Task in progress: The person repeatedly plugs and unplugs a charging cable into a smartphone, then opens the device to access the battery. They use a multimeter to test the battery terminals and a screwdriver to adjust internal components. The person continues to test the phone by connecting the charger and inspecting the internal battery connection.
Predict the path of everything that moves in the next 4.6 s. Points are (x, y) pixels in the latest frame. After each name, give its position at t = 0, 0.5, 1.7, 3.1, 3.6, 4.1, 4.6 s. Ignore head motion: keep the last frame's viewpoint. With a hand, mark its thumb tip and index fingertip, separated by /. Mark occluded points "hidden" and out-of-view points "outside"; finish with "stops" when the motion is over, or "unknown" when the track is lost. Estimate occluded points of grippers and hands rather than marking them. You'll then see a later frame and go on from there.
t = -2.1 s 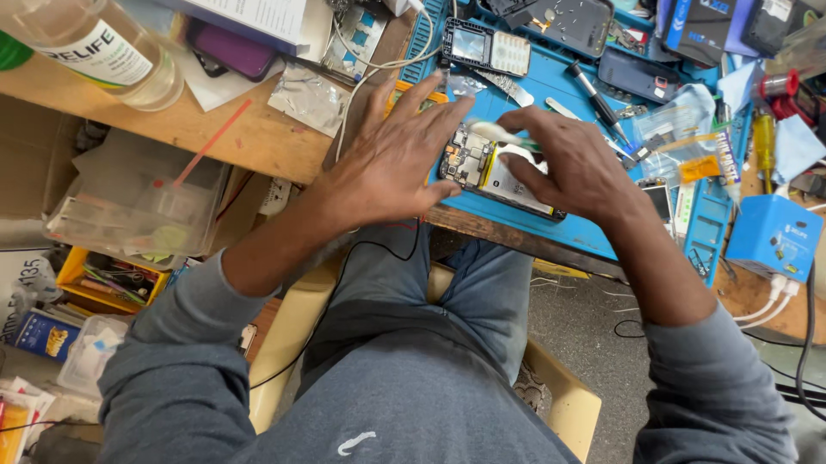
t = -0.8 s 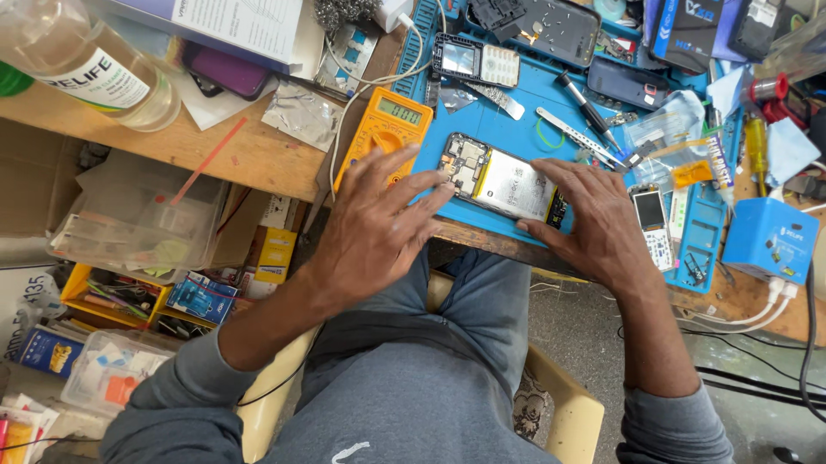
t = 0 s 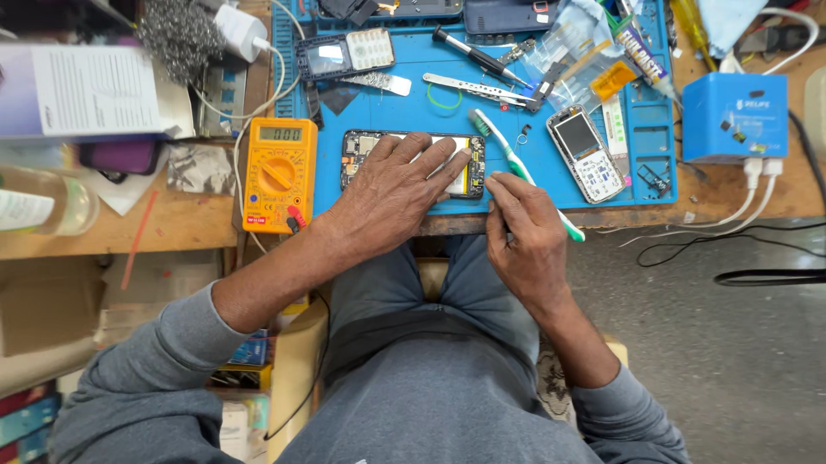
left hand: (444, 195)/(465, 150) (450, 195)/(481, 150) (451, 194)/(481, 149) (459, 203)/(476, 152) (444, 182)/(473, 142) (437, 188)/(470, 143) (441, 182)/(472, 145)
right hand: (492, 203)/(490, 177) (504, 206)/(508, 174) (504, 205)/(508, 174) (501, 210)/(506, 180) stops

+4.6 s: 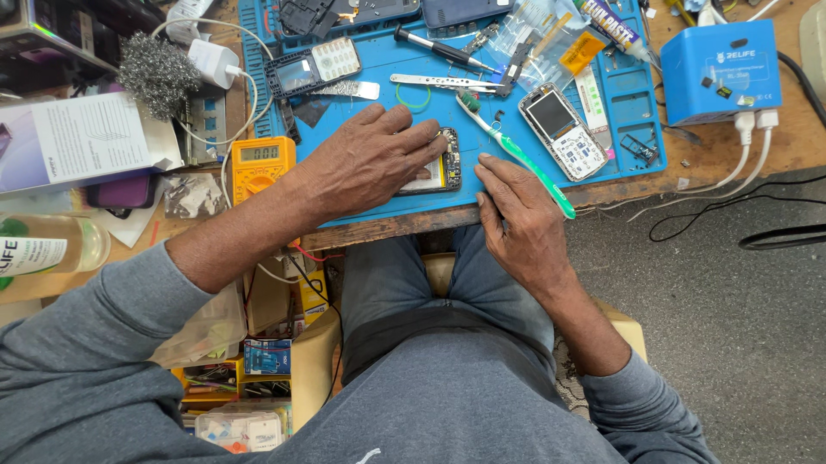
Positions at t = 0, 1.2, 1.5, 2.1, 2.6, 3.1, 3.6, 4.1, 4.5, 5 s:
left hand: (419, 176)/(443, 135) (431, 210)/(424, 122) (426, 203)/(431, 120) (424, 207)/(431, 130) (437, 152)/(433, 134) (443, 154)/(434, 140) stops
right hand: (479, 197)/(478, 166) (482, 184)/(484, 148) (466, 157)/(467, 124) (456, 152)/(450, 133) (456, 156)/(447, 141) (463, 161)/(448, 135) (457, 158)/(450, 135) stops

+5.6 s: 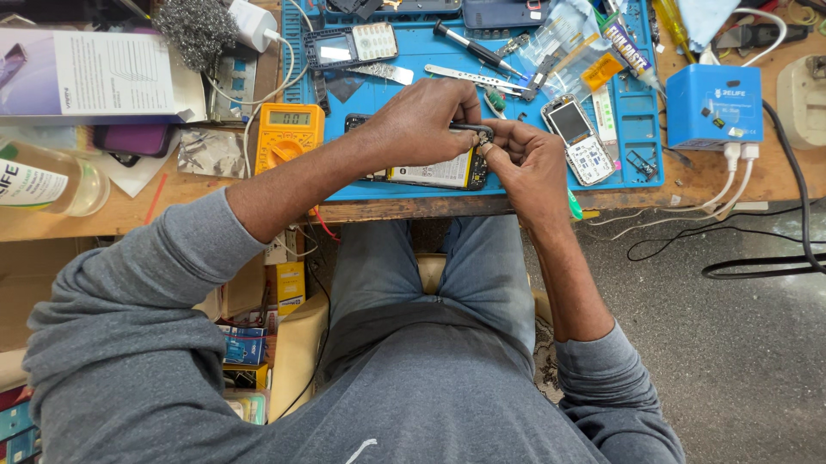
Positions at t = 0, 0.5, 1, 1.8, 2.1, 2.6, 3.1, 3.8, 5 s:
perforated metal tweezers: (476, 77) (476, 77) (476, 77) (476, 77) (476, 77) (485, 21) (616, 31) (526, 117) (526, 120)
left hand: (472, 141)/(466, 124) (468, 146)/(465, 127) (477, 141)/(467, 124) (474, 134)/(472, 118) (446, 186)/(467, 122) (438, 145)/(444, 108) (439, 174)/(452, 122) (440, 184)/(456, 130) (440, 187)/(460, 131)
right hand: (486, 147)/(479, 122) (487, 148)/(481, 125) (487, 147)/(482, 124) (568, 121)/(575, 88) (509, 93)/(503, 83) (495, 60)/(494, 35) (569, 48)/(588, 35) (489, 130)/(507, 118) (490, 130)/(506, 120)

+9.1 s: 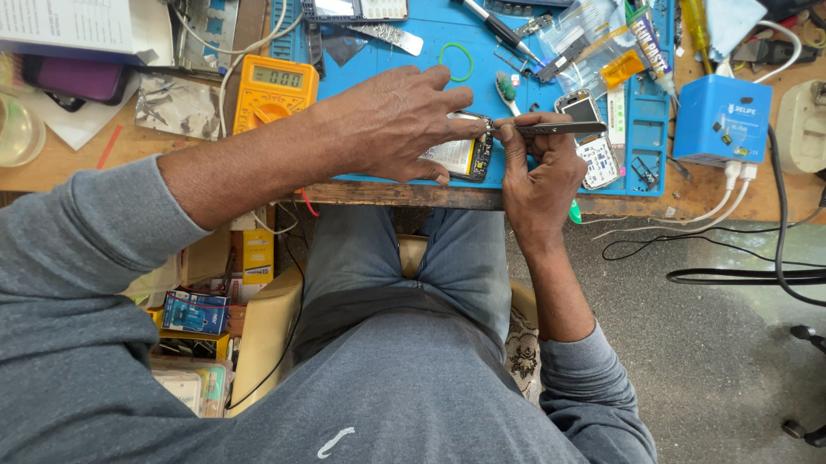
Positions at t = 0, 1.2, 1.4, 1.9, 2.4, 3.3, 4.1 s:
perforated metal tweezers: (550, 128) (550, 126) (551, 128) (547, 126) (543, 131) (545, 131) (580, 49)
left hand: (435, 182)/(474, 129) (435, 183)/(476, 129) (436, 182)/(472, 130) (436, 180)/(475, 128) (436, 182)/(477, 131) (437, 183)/(477, 131) (340, 165)/(361, 77)
right hand: (505, 126)/(520, 121) (503, 123)/(520, 120) (505, 126)/(521, 121) (501, 125)/(518, 121) (497, 127)/(512, 124) (500, 127)/(513, 125) (547, 105)/(564, 74)

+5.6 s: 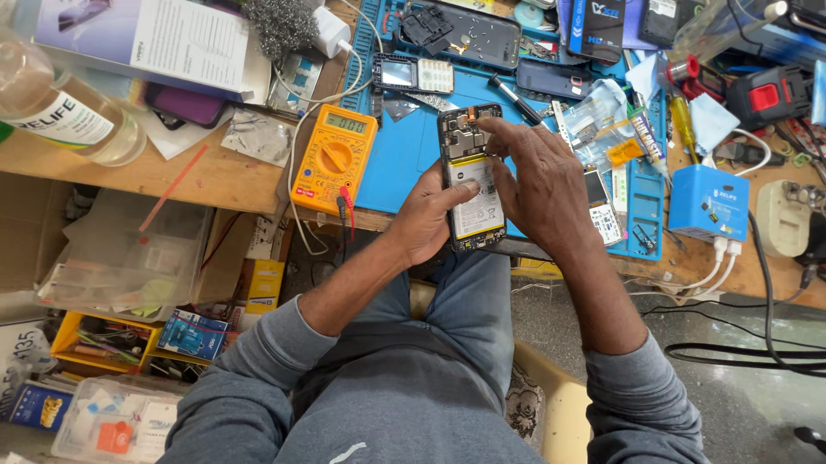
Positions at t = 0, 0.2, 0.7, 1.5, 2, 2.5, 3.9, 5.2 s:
opened smartphone with exposed battery: (474, 177) (475, 178) (477, 183) (478, 182) (476, 187) (476, 187) (483, 195) (487, 203)
right hand: (495, 163)/(486, 119) (494, 159)/(482, 118) (482, 161)/(472, 114) (491, 185)/(479, 159) (492, 203)/(476, 174) (493, 203)/(479, 177) (479, 174)/(507, 126) (501, 180)/(516, 136)

